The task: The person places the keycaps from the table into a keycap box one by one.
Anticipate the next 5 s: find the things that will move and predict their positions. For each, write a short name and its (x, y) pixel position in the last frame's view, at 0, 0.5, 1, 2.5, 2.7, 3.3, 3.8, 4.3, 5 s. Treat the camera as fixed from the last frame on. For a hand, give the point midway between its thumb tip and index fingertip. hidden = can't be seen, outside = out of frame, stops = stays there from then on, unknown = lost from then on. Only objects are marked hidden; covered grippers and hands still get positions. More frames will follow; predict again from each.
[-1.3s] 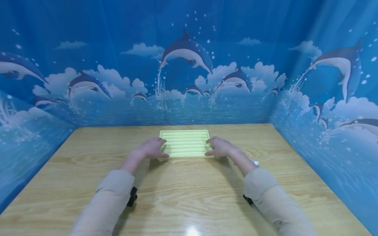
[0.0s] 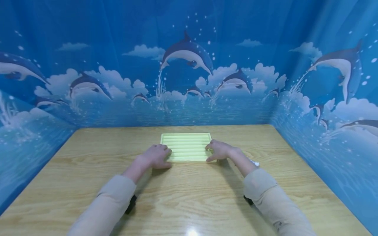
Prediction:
light green keycap tray: (187, 147) (188, 148) (190, 150) (193, 152) stops
left hand: (170, 161) (172, 162) (176, 163) (182, 170) stops
right hand: (206, 155) (207, 156) (211, 159) (217, 162) (217, 162) (221, 149) (233, 149) (239, 153) (236, 149)

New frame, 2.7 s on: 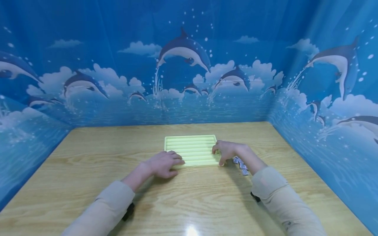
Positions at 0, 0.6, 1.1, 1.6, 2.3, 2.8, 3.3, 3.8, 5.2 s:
green keycap: hidden hidden hidden hidden (235, 144) (233, 138) (226, 137) (217, 136) (195, 137)
right hand: (215, 160) (219, 147) (231, 147) (237, 151) (234, 146) (229, 142) (222, 139) (214, 138) (192, 140)

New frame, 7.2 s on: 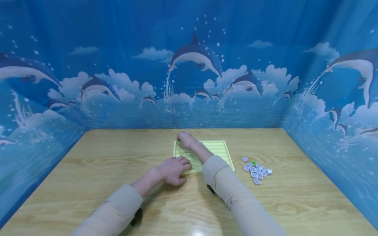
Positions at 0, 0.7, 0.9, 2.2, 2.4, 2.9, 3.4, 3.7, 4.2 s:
right hand: (179, 145) (179, 145) (178, 144) (180, 138) (189, 137) (211, 144) (235, 153) (242, 160) (241, 155)

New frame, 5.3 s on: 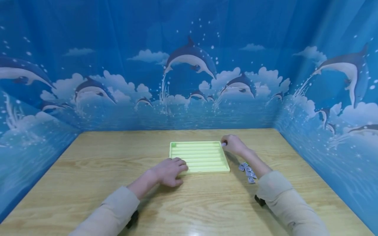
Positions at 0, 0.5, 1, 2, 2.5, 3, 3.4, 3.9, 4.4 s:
white keycap: (224, 144) (220, 145) (219, 145) (213, 145) (207, 145) (199, 144) (194, 144) (188, 144) (186, 143)
right hand: (222, 145) (218, 144) (217, 146) (211, 148) (204, 147) (196, 146) (193, 145) (186, 148) (187, 145)

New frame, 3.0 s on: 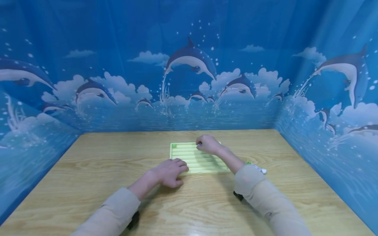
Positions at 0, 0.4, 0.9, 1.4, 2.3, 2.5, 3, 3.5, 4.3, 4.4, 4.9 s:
white keycap: (199, 145) (195, 145) (188, 145) (186, 144) (180, 143) stops
right hand: (197, 147) (193, 145) (187, 149) (187, 145) (181, 144) (181, 145) (181, 145) (179, 145) (178, 146) (178, 145) (181, 142)

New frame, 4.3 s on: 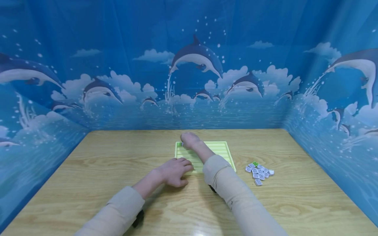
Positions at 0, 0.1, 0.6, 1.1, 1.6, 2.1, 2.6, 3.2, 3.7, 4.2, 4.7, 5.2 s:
white keycap: hidden hidden hidden hidden hidden hidden hidden hidden (247, 154) (247, 155) (246, 157) (244, 162)
green keycap: (256, 164) (256, 164) (256, 164) (256, 164) (256, 164) hidden hidden hidden hidden (250, 158) stops
right hand: (183, 145) (183, 144) (186, 141) (201, 139) (227, 146) (245, 163) (245, 164) (245, 162) (244, 158) (244, 153) (242, 152) (239, 158)

